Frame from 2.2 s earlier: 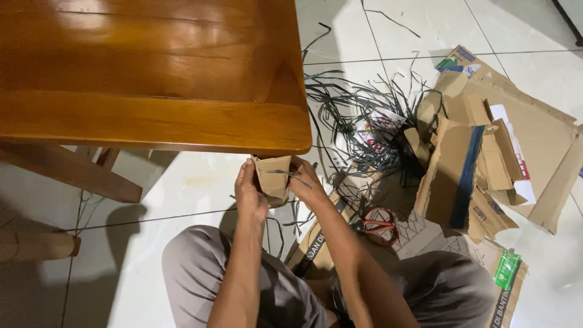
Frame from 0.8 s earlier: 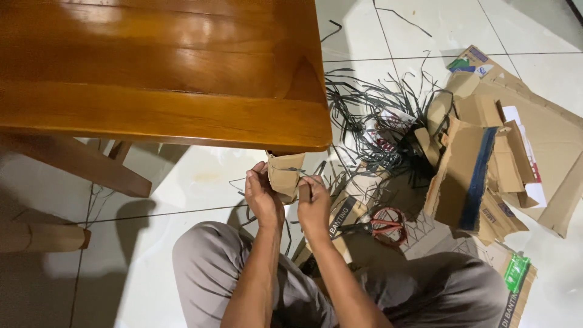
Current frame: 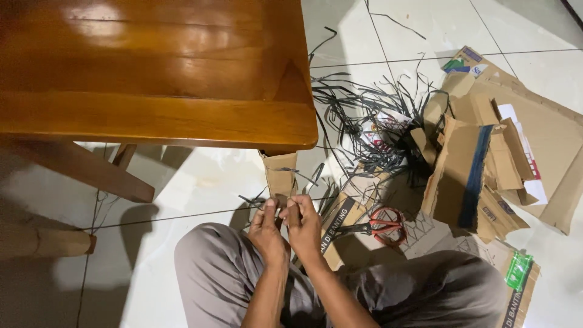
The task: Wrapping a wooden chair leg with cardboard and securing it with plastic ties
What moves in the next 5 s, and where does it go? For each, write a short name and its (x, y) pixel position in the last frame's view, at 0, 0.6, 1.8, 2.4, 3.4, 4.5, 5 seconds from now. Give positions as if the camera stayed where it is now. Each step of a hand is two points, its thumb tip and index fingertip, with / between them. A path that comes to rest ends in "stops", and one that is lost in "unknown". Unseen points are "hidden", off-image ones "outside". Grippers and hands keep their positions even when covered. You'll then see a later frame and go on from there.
black plastic tie: (281, 206) (288, 205) (285, 197) (289, 193) (293, 195) (291, 188) (294, 190)
left hand: (270, 204)/(271, 203) (286, 202)/(289, 205) (288, 205)/(291, 207) (277, 196)/(287, 194) (287, 200)/(291, 201) (278, 192)/(286, 198) (280, 190)/(287, 197)
right hand: (292, 202)/(289, 201) (294, 216)/(290, 217) (293, 196)/(289, 194) (299, 195)/(295, 197) (304, 199)/(302, 197) (303, 172)/(302, 175) (307, 178)/(304, 183)

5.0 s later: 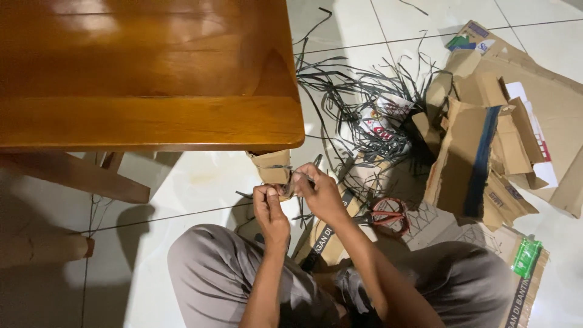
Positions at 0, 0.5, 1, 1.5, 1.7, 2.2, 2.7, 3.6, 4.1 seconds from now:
left hand: (269, 190)/(278, 196) (269, 189)/(279, 196) (271, 190)/(281, 197) (272, 194)/(283, 201) (277, 197)/(285, 202) (283, 197)/(292, 202) (285, 195)/(290, 196) (283, 189)/(284, 189) (282, 191)/(282, 190)
right hand: (298, 175)/(295, 180) (299, 194)/(297, 194) (296, 184)/(290, 186) (301, 183)/(290, 181) (297, 190)/(294, 184) (293, 190)/(286, 183) (293, 192)/(287, 190) (292, 191)/(289, 187) (290, 191)/(293, 190)

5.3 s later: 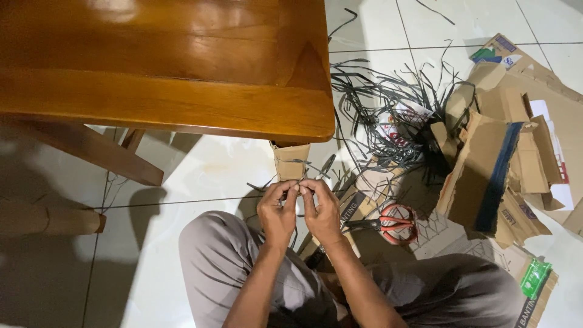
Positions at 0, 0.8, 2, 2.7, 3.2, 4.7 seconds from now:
left hand: (294, 184)/(295, 181) (296, 184)/(297, 183) (291, 183)/(293, 182) (289, 182)/(293, 187) (288, 199)/(269, 171) (299, 195)/(296, 172)
right hand: (305, 187)/(302, 184) (306, 187)/(301, 183) (315, 176)/(311, 177) (321, 178)/(320, 183) (302, 200)/(307, 183) (307, 181)/(305, 157)

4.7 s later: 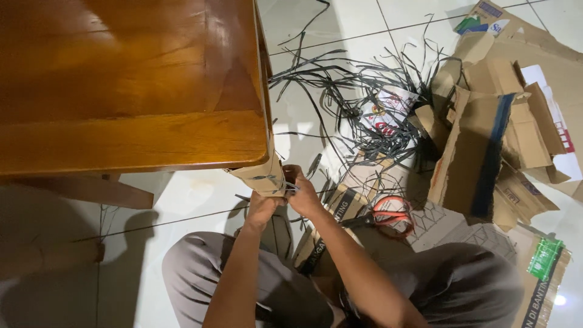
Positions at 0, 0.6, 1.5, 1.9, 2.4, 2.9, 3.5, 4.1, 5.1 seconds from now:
left hand: (287, 202)/(281, 180) (285, 203)/(277, 180) (291, 202)/(280, 179) (290, 202)/(276, 177) (288, 194)/(271, 165) (287, 191)/(259, 175) (295, 195)/(274, 166) (298, 193)/(275, 171) (278, 189)/(273, 173)
right hand: (287, 190)/(282, 166) (285, 191)/(282, 175) (288, 190)/(281, 176) (284, 196)/(284, 167) (285, 195)/(283, 170) (272, 203)/(285, 181) (280, 197)/(292, 179) (325, 217)/(319, 212) (306, 159)/(301, 156)

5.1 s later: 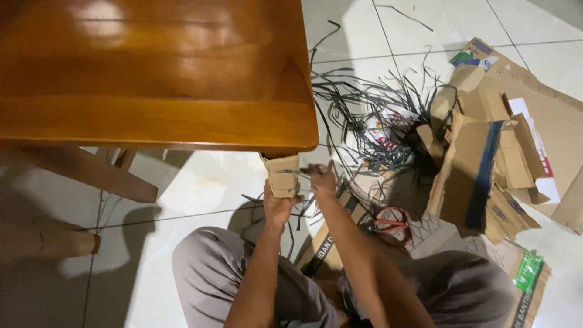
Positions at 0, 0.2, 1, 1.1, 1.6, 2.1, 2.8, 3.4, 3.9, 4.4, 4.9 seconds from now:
black plastic tie: (312, 170) (302, 189) (300, 191) (299, 191) (295, 197) (287, 205) (287, 212) (280, 211) (285, 215) (285, 211) (289, 208)
left hand: (292, 193)/(286, 178) (306, 203)/(287, 182) (270, 175)/(276, 172) (264, 169)/(275, 166) (268, 181)/(270, 181) (264, 199)/(266, 196) (284, 213)/(285, 215) (284, 215)/(286, 213) (290, 217)/(295, 218) (289, 214)/(293, 216) (285, 206)/(291, 212)
right hand: (319, 166)/(313, 163) (289, 182)/(287, 184) (289, 169)/(291, 172) (288, 169)/(289, 172) (290, 174)/(290, 179) (300, 203)/(298, 200) (292, 225)/(288, 226) (285, 210)/(285, 205) (289, 212)/(288, 211) (296, 214)/(289, 212) (297, 210)/(297, 211)

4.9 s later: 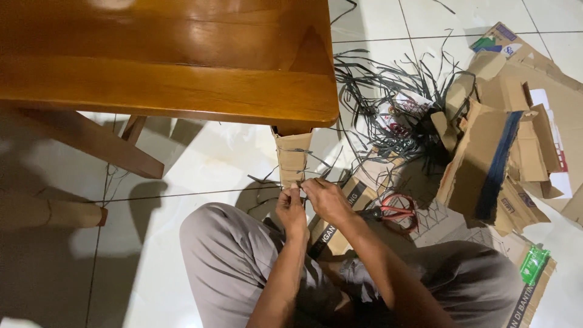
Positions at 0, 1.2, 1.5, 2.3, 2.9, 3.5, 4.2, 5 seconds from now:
black plastic tie: (297, 187) (293, 186) (296, 190) (309, 182) (297, 187) (300, 184) (298, 185) (294, 187)
right hand: (306, 189)/(306, 190) (303, 189)/(298, 188) (306, 190)/(302, 188) (345, 194)/(340, 190) (304, 185)/(306, 183) (322, 172)/(323, 173) (313, 196)/(306, 186) (308, 201)/(303, 200)

